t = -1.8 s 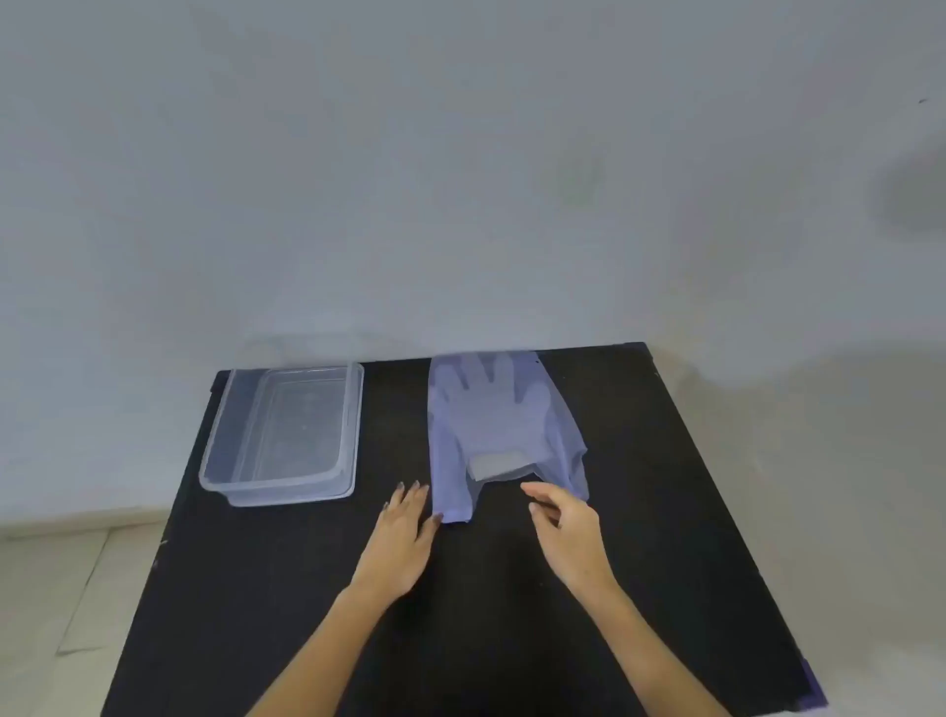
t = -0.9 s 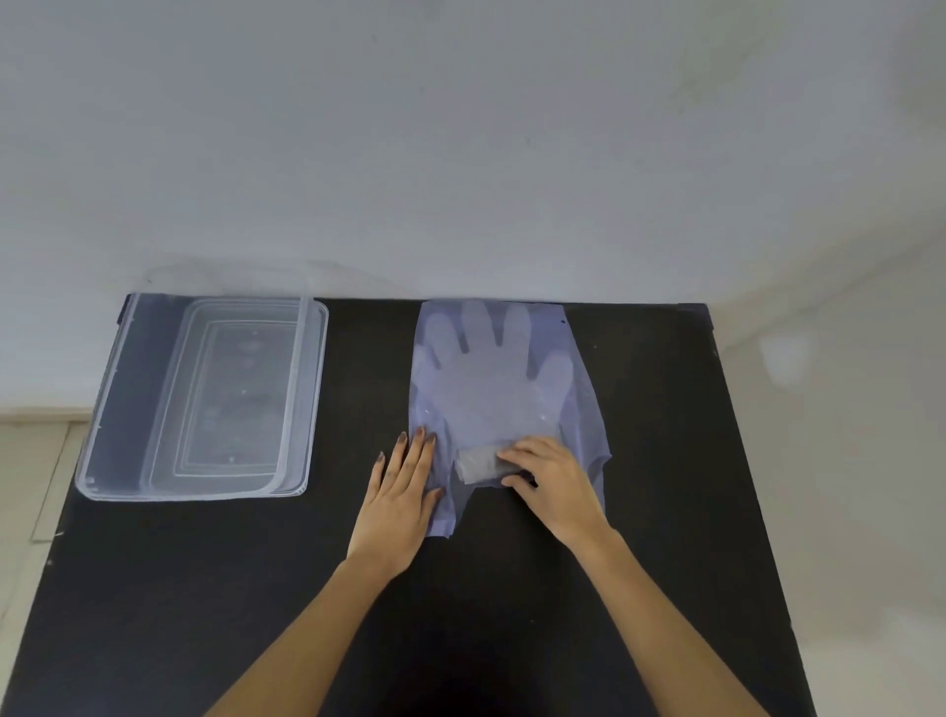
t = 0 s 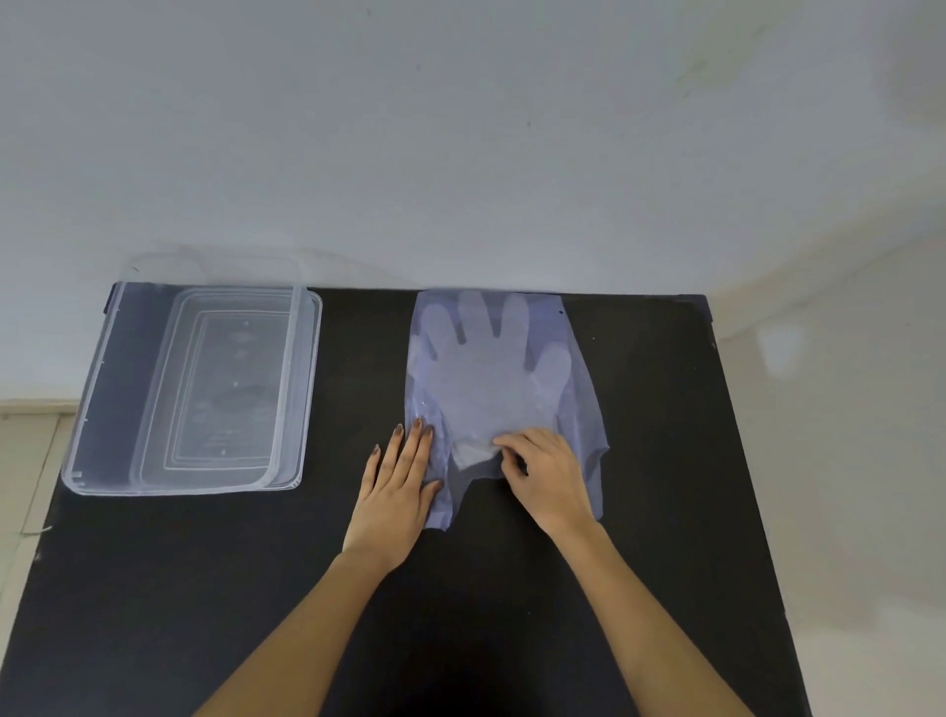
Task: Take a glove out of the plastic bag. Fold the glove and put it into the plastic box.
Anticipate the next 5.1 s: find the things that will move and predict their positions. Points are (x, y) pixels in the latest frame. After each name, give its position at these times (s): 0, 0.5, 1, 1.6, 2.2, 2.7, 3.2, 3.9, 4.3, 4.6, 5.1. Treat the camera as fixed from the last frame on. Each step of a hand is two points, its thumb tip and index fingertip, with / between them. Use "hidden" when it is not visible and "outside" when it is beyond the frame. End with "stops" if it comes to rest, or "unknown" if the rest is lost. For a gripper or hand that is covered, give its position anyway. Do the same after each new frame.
clear disposable plastic glove: (486, 384) (502, 432) (505, 519) (494, 594) (486, 661) (505, 641) (514, 653) (508, 648) (517, 661) (519, 654) (506, 643)
left hand: (437, 479)/(422, 426) (435, 483)/(423, 430) (435, 478)/(428, 427) (455, 634)/(470, 593) outside/(450, 690) outside/(466, 671) outside outside outside outside (421, 712)/(442, 676)
right hand: (505, 454)/(498, 442) (513, 518)/(506, 506) (514, 621)/(509, 604) (526, 704)/(514, 679) (565, 715)/(558, 678) (576, 709)/(581, 701) outside/(595, 690) outside/(560, 713) outside outside/(575, 694) (584, 657)/(580, 630)

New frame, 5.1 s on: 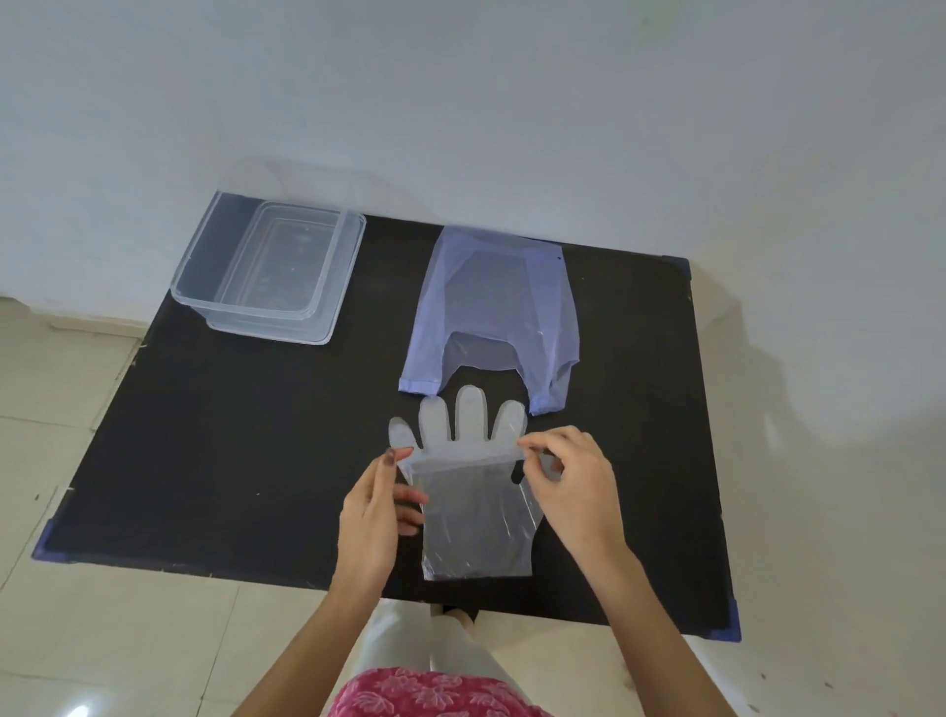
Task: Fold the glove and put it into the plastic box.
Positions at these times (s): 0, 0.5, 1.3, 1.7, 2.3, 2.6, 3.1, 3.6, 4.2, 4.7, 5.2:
clear disposable plastic glove: (466, 448) (477, 474) (444, 505) (369, 433) (221, 198) (228, 149) (236, 141) (238, 223) (225, 144) (233, 151) (257, 218)
left hand: (392, 458)/(412, 450) (438, 484)/(444, 467) (407, 542)/(410, 517) (318, 441)/(331, 423) (180, 183)/(189, 166) (180, 142)/(196, 124) (182, 185)/(183, 124) (205, 245)/(197, 183) (194, 149)/(203, 97) (201, 214)/(187, 133) (232, 245)/(226, 183)
right hand: (522, 455)/(523, 439) (539, 494)/(533, 472) (486, 489)/(491, 477) (431, 374)/(439, 376) (296, 180)/(302, 175) (294, 129)/(308, 126) (300, 181)/(302, 170) (297, 226)/(316, 212) (294, 150)/(285, 136) (291, 203)/(272, 178) (284, 245)/(298, 236)

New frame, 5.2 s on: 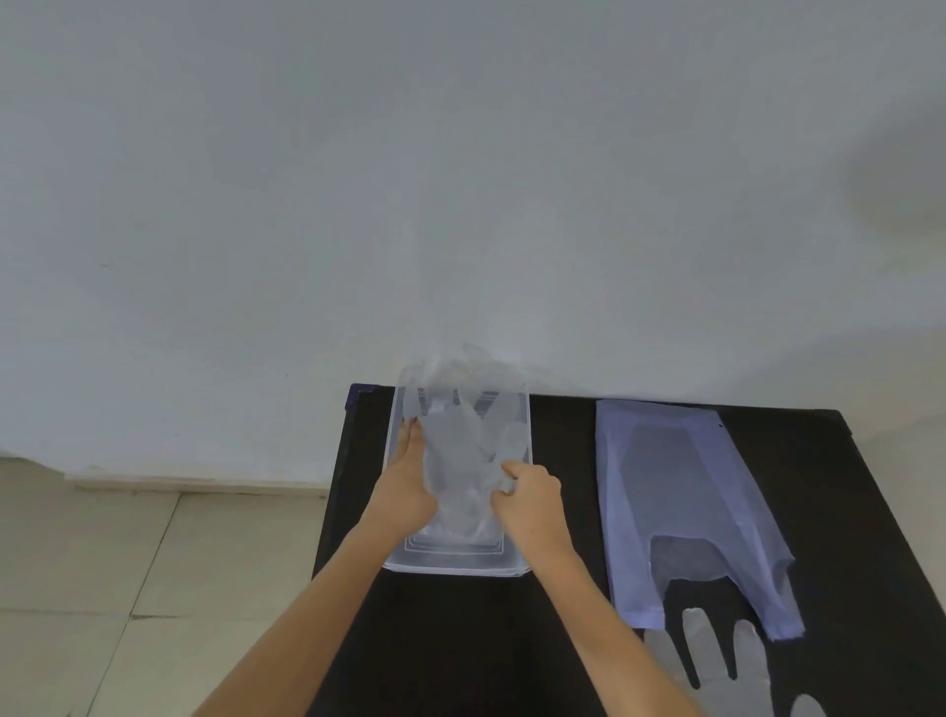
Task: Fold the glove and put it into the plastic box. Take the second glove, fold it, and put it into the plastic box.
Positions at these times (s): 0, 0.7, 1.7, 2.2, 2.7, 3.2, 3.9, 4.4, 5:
clear disposable plastic glove: (464, 455) (461, 462) (461, 473) (460, 473) (461, 471) (462, 472) (465, 497) stops
clear disposable plastic glove: (724, 683) (724, 683) (724, 683) (724, 683) (724, 683) (724, 683) (724, 683) (724, 683) outside
left hand: (430, 484)/(416, 411) (463, 477)/(458, 429) (486, 533)/(503, 467) (497, 528)/(513, 471) (484, 523)/(494, 460) (492, 484)/(480, 425) (656, 684)/(650, 647) outside outside
right hand: (500, 485)/(501, 464) (486, 496)/(478, 493) (533, 484)/(545, 459) (529, 483)/(539, 463) (530, 484)/(536, 469) (545, 487)/(548, 465) outside/(784, 690) outside outside

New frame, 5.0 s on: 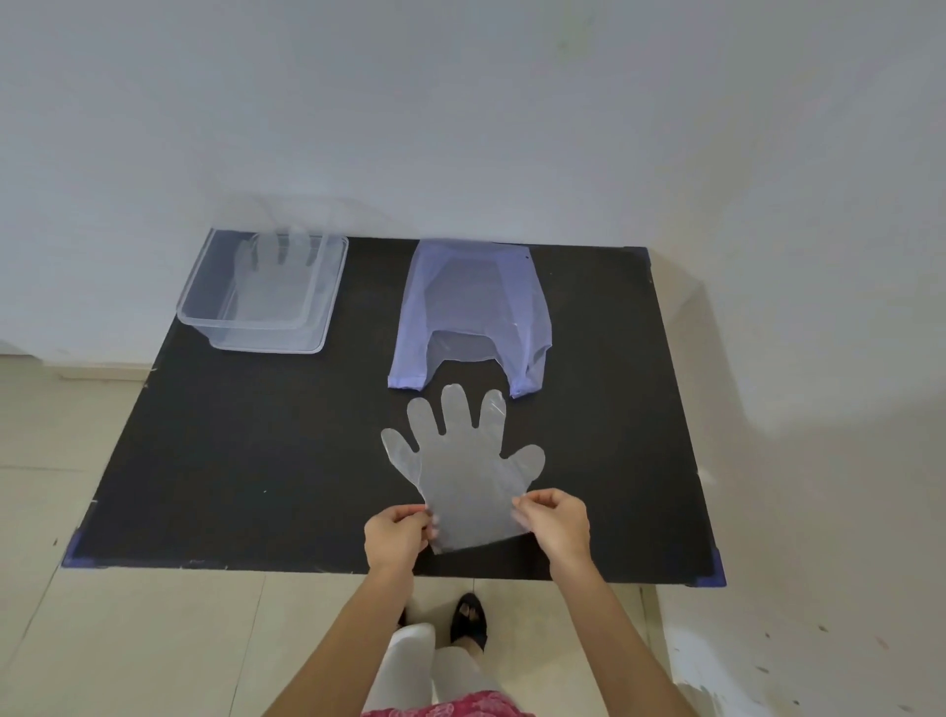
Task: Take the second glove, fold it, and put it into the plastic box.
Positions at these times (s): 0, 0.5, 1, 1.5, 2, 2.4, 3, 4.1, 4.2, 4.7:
clear disposable plastic glove: (466, 473) (458, 473) (428, 447) (329, 348) (259, 248) (261, 203) (274, 215) (281, 282) (280, 282) (297, 291)
left hand: (426, 518)/(426, 513) (411, 518)/(419, 491) (369, 467)/(374, 446) (234, 351)/(247, 325) (136, 232)/(168, 213) (145, 186)/(171, 163) (191, 230)/(194, 170) (234, 286)/(235, 259) (234, 278)/(241, 258) (268, 295)/(272, 261)
right hand: (514, 504)/(519, 504) (508, 503)/(505, 467) (460, 425)/(466, 390) (349, 340)/(358, 312) (258, 230)/(276, 211) (257, 189)/(283, 167) (259, 222)/(285, 188) (266, 287)/(277, 276) (266, 288)/(276, 275) (279, 298)/(289, 283)

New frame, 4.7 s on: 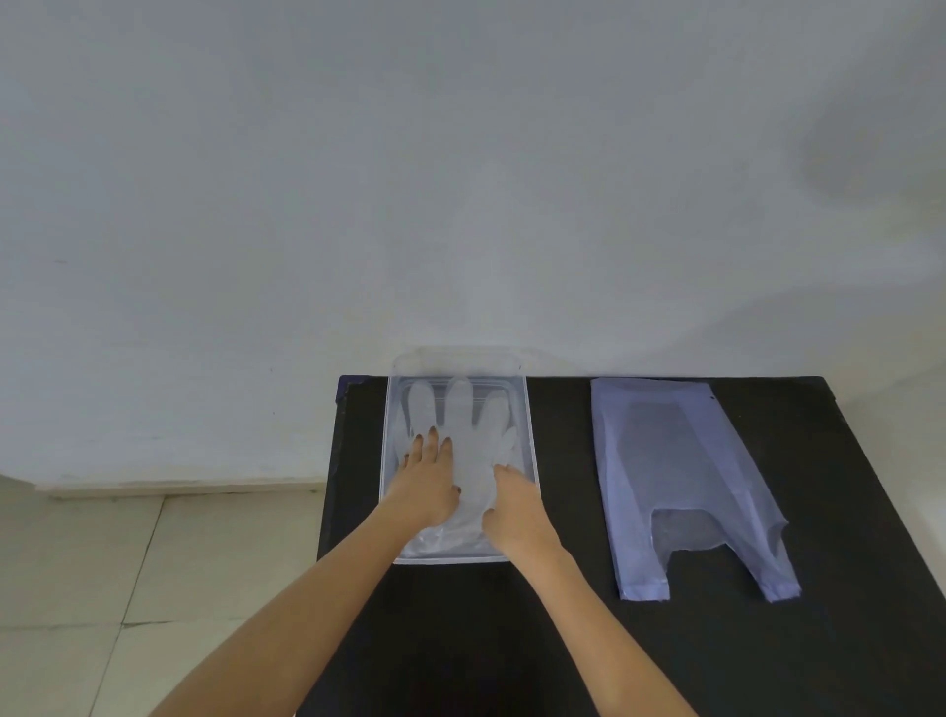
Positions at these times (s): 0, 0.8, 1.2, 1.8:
left hand: (454, 483)/(445, 431) (488, 504)/(501, 450) (492, 515)/(503, 457) (499, 508)/(490, 451)
right hand: (496, 506)/(491, 474) (532, 494)/(543, 460) (525, 494)/(530, 459) (530, 496)/(533, 460)

